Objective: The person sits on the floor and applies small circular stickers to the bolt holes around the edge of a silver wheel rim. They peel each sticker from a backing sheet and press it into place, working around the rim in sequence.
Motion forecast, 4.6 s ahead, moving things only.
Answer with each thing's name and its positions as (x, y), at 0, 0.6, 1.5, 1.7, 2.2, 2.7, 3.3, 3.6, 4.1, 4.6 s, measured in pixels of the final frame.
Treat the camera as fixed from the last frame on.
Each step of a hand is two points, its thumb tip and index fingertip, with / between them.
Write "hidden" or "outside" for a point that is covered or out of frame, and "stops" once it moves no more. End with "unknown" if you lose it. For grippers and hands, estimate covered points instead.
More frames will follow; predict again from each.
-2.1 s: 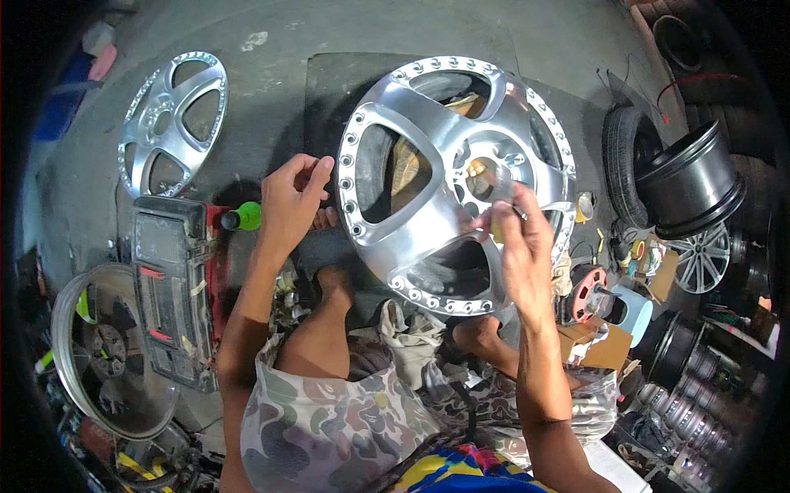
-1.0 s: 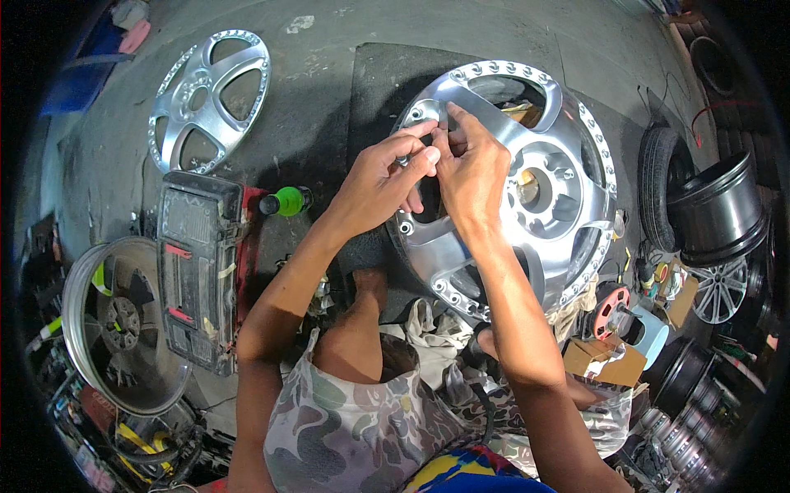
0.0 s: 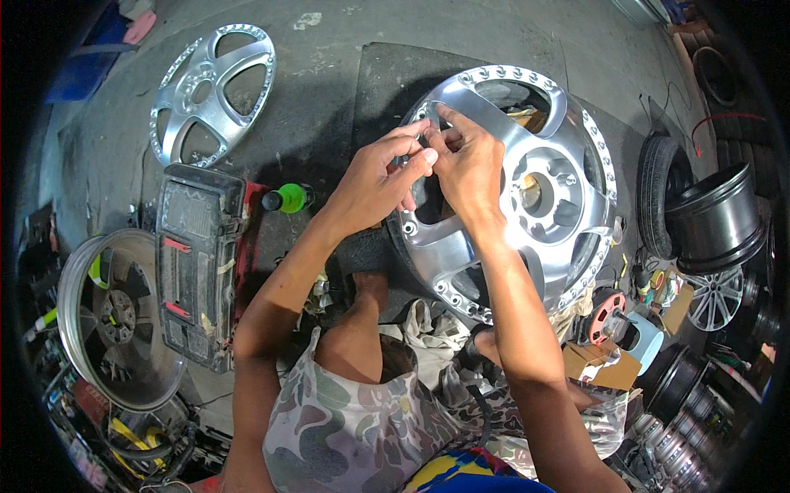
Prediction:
small metal blade with yellow taped handle: (434, 120) (437, 118) (448, 118) (473, 106) (470, 99) hidden hidden hidden (438, 197) (473, 107)
left hand: (426, 156)/(426, 167) (430, 163)/(428, 170) (394, 124)/(399, 116) (399, 123)/(414, 106) (400, 120)/(414, 117) (365, 169)/(382, 166) (353, 174)/(371, 172) (350, 175)/(367, 173) (366, 186)/(383, 183) (382, 208)/(381, 225)
right hand: (433, 129)/(442, 107) (435, 126)/(442, 104) (454, 125)/(454, 114) (478, 112)/(477, 106) (464, 97)/(465, 90) (430, 94)/(430, 86) (429, 99)/(431, 91) (404, 186)/(407, 180) (443, 203)/(434, 194) (485, 112)/(474, 106)

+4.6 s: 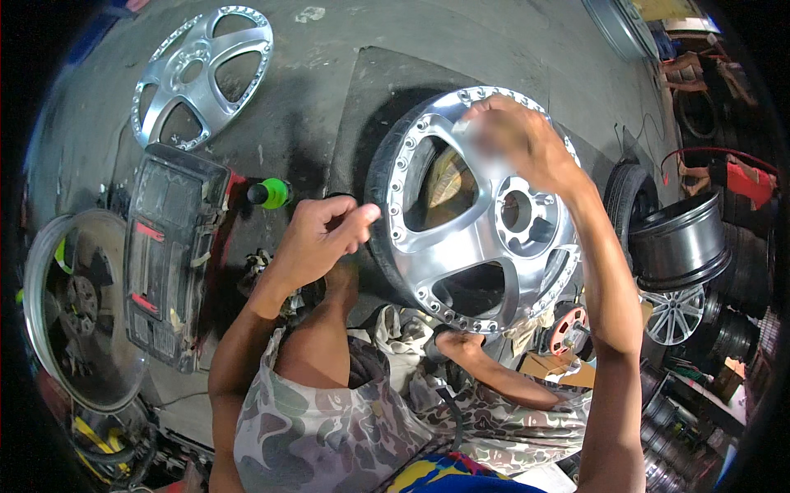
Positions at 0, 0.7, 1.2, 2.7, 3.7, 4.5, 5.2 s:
silver five-spoke wheel rim face: (506, 211) (506, 211) (506, 211) (506, 211) (497, 209) (510, 195) (509, 206)
small metal blade with yellow taped handle: (469, 124) (457, 97) (461, 95) (502, 160) (505, 187) (578, 314) (494, 305)
left hand: (372, 213)/(367, 230) (360, 200)/(361, 228) (366, 202)/(365, 230) (370, 198)/(367, 226) (380, 260)/(394, 212) (411, 273)/(410, 234) (453, 314)/(455, 288)
right hand: (480, 131)/(470, 124) (445, 108)/(440, 102) (450, 107)/(446, 102) (494, 164)/(487, 152) (501, 194)/(496, 177) (581, 317)/(575, 317) (499, 318)/(500, 307)

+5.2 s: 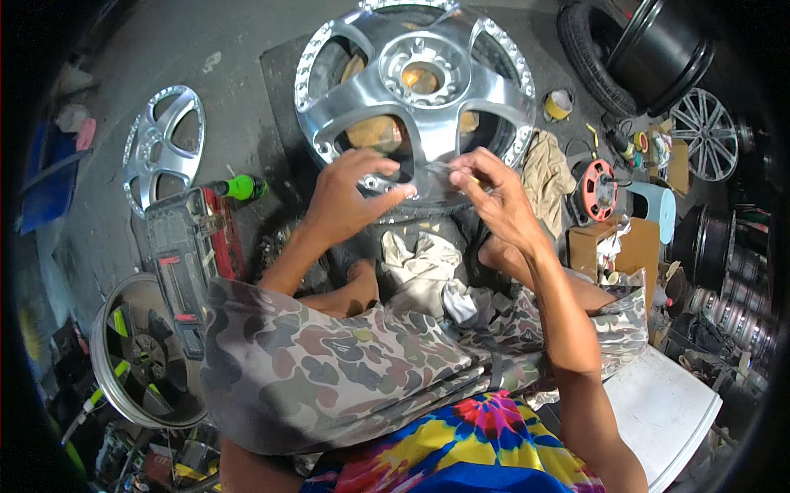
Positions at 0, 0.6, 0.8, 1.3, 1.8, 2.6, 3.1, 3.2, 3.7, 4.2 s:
small metal blade with yellow taped handle: (447, 169) (443, 187) (443, 178) (435, 132) (427, 91) (427, 94) (440, 160) (444, 155) (440, 184) (428, 195)
left hand: (409, 194)/(399, 171) (411, 182)/(414, 157) (350, 198)/(362, 130) (479, 484)/(531, 454) (416, 317)/(406, 300) (414, 318)/(408, 299) (419, 323)/(424, 308) (421, 323)/(426, 309) (438, 328)/(434, 317) (438, 332)/(436, 321)
right hand: (458, 177)/(457, 169) (442, 191)/(443, 182) (455, 187)/(457, 180) (467, 143)/(469, 135) (416, 95)/(419, 83) (423, 102)/(421, 90) (445, 167)/(439, 155) (446, 165)/(442, 155) (445, 193)/(443, 183) (432, 203)/(433, 187)

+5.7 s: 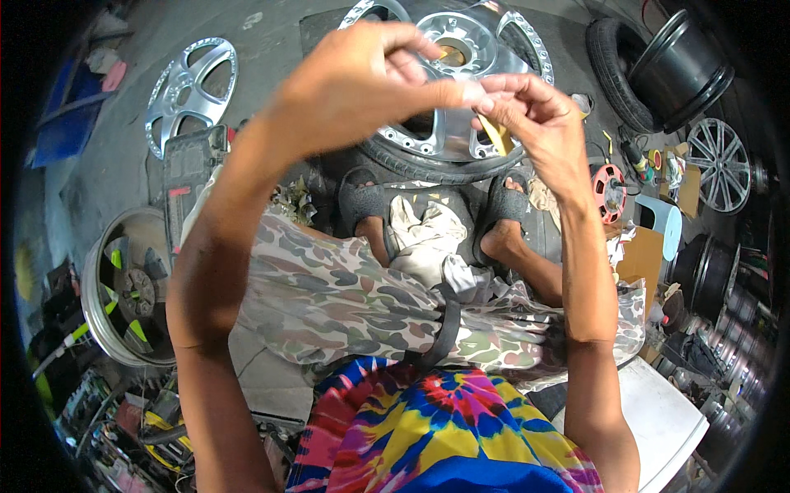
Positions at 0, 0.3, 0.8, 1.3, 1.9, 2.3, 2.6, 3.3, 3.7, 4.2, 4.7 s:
small metal blade with yellow taped handle: (491, 128) (494, 91) (451, 63) (446, 61) (447, 67) (371, 91) (376, 92) (388, 95) (391, 96) stops
left hand: (463, 85)/(424, 86) (422, 27)/(404, 46) (288, 39)/(258, 67) (297, 49)/(259, 71) (310, 42)/(270, 63) (310, 36)/(284, 61) (303, 35)/(278, 63) (294, 39)/(271, 70) (299, 44)/(275, 70) (314, 42)/(284, 74) (304, 50)/(278, 80)
right hand: (483, 103)/(477, 84) (486, 76)/(478, 67) (453, 64)/(455, 56) (444, 63)/(444, 58) (443, 71)/(444, 67) (375, 93)/(380, 89) (370, 90)/(375, 87) (377, 99)/(381, 95) (380, 101)/(385, 97) (394, 108)/(397, 104) (399, 113)/(399, 111)

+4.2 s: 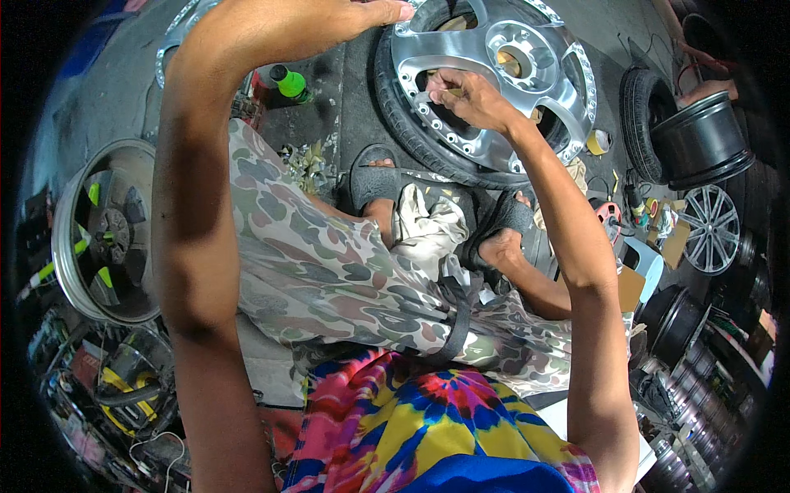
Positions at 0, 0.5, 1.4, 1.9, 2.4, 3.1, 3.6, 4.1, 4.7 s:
small metal blade with yellow taped handle: (444, 86) (439, 87) (439, 90) (440, 91) hidden hidden hidden hidden (517, 121)
left hand: (412, 6)/(362, 26) (407, 10)/(358, 31) (414, 18)/(364, 30) (409, 17)/(363, 33) (410, 19)/(368, 33) (411, 24)/(368, 40) (415, 28)/(373, 40) (412, 28)/(374, 36) (371, 62)/(368, 33)
right hand: (434, 96)/(437, 92) (438, 102)/(437, 100) (436, 101)/(437, 98) (438, 106)/(436, 101) (447, 115)/(445, 110) (462, 129)/(455, 126) (464, 131)/(458, 129) (466, 139)/(462, 138) (530, 129)/(526, 121)

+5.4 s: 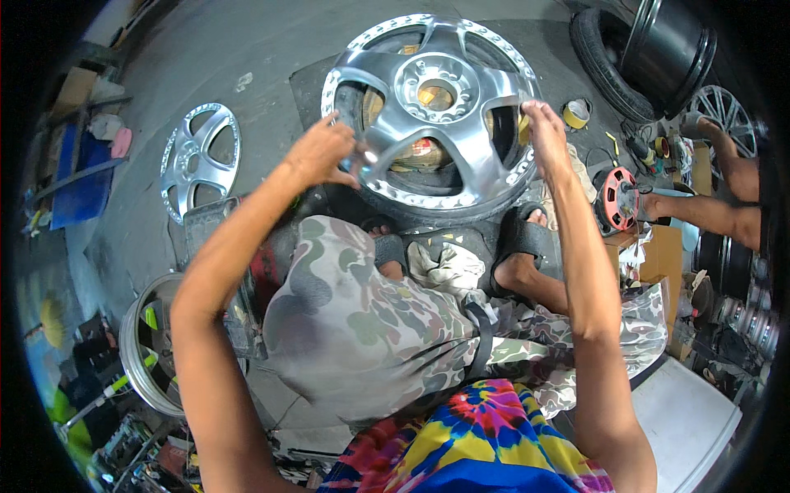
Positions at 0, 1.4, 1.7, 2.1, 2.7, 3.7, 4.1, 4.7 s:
small metal blade with yellow taped handle: (526, 118) (365, 125) (357, 119) (358, 115) (351, 119) (346, 124) (346, 124) (363, 166)
left hand: (358, 187)/(350, 145) (341, 168)/(352, 147) (345, 160)/(352, 144) (351, 157)/(357, 145) (346, 158)/(351, 146) (347, 163)/(351, 153) (351, 166)/(355, 155) (345, 163)/(347, 163)
right hand: (528, 104)/(520, 105) (369, 133)/(375, 129) (360, 125)/(361, 109) (360, 124)/(358, 107) (351, 128)/(349, 112) (350, 127)/(344, 115) (354, 128)/(346, 117) (360, 161)/(355, 157)

